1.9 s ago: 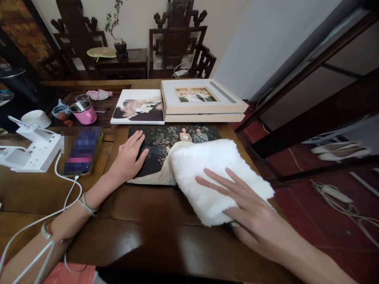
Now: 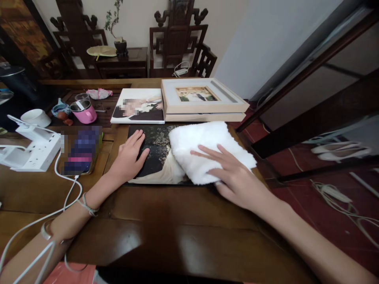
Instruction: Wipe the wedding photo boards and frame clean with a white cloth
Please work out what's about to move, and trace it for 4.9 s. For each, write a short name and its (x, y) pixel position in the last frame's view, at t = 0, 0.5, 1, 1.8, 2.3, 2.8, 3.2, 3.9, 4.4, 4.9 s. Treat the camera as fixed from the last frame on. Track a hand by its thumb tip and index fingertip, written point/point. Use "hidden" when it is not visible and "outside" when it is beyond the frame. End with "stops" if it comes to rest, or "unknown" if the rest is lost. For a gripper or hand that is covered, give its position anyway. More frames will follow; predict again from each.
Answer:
white fluffy cloth: (207, 151) (202, 173) (209, 136) (203, 151) (200, 157) (202, 158) (198, 152) (201, 162) (198, 163) (195, 147)
right hand: (221, 178)/(206, 183) (217, 202)/(205, 213) (215, 163)/(196, 160) (215, 178)/(196, 179) (218, 185)/(200, 190) (214, 187)/(198, 191) (214, 179)/(197, 183) (213, 195)/(199, 201) (210, 193)/(195, 200) (209, 176)/(187, 176)

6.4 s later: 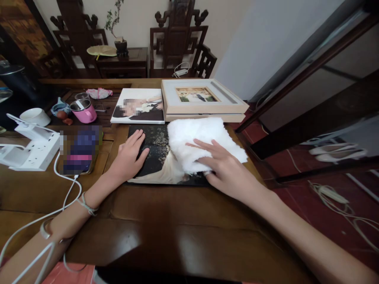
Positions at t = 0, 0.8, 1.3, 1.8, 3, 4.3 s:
white fluffy cloth: (203, 145) (202, 145) (204, 149) (199, 169) (194, 165) (202, 142)
right hand: (211, 171)/(191, 169) (205, 170)/(188, 167) (215, 176)/(197, 177) (213, 200)/(198, 205) (212, 195)/(197, 201) (205, 167)/(190, 165)

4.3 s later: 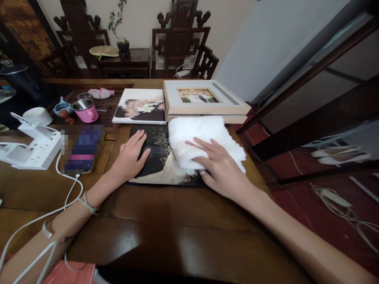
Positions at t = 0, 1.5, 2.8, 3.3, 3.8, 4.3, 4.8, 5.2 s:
white fluffy cloth: (203, 144) (202, 164) (204, 152) (208, 150) (195, 177) (205, 135) (203, 179) (203, 139)
right hand: (206, 169)/(191, 167) (210, 194)/(198, 201) (210, 180)/(194, 181) (217, 178)/(202, 180) (212, 208)/(197, 215) (211, 158)/(195, 156) (228, 212)/(211, 221) (211, 167)/(195, 166)

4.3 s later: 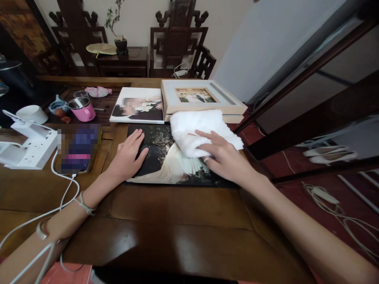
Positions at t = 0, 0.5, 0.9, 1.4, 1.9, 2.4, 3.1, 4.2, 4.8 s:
white fluffy cloth: (203, 133) (201, 178) (201, 138) (204, 188) (211, 139) (211, 172) (224, 167) (193, 160) (194, 166)
right hand: (209, 157)/(192, 155) (225, 211)/(209, 220) (209, 165)/(193, 165) (217, 231)/(209, 246) (216, 168)/(198, 165) (226, 209)/(213, 215) (229, 202)/(219, 208) (209, 193)/(190, 196) (204, 201)/(188, 203)

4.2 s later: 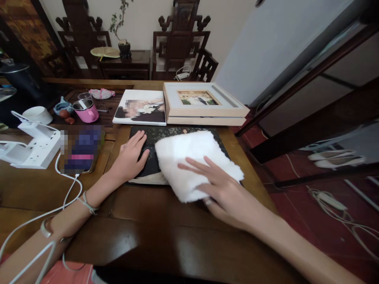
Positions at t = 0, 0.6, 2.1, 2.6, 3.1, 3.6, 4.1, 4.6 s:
white fluffy cloth: (195, 164) (195, 169) (193, 150) (188, 174) (190, 148) (194, 155) (165, 133) (204, 158)
left hand: (147, 151)/(148, 137) (149, 151)/(150, 137) (147, 152)/(148, 137) (146, 153)/(149, 138) (147, 147)/(149, 133) (146, 151)/(151, 141) (151, 154)/(156, 148) (150, 151)/(154, 140)
right hand: (209, 194)/(192, 197) (204, 202)/(190, 203) (205, 177)/(187, 177) (209, 208)/(190, 212) (192, 173)/(174, 166) (210, 184)/(189, 183) (167, 148)/(150, 142) (211, 188)/(194, 187)

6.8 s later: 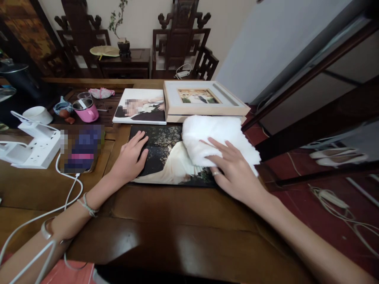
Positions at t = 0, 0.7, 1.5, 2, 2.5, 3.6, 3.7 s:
white fluffy cloth: (217, 143) (242, 143) (226, 143) (214, 141) (199, 179) (206, 133) (200, 133)
left hand: (146, 150)/(150, 139) (155, 146)/(158, 135) (144, 147)/(148, 136) unknown
right hand: (215, 166)/(203, 164) (241, 170)/(230, 173) (225, 171)/(212, 168) (214, 165)/(199, 161) (221, 219)/(205, 227) (207, 159)/(192, 158) (197, 158)/(181, 153)

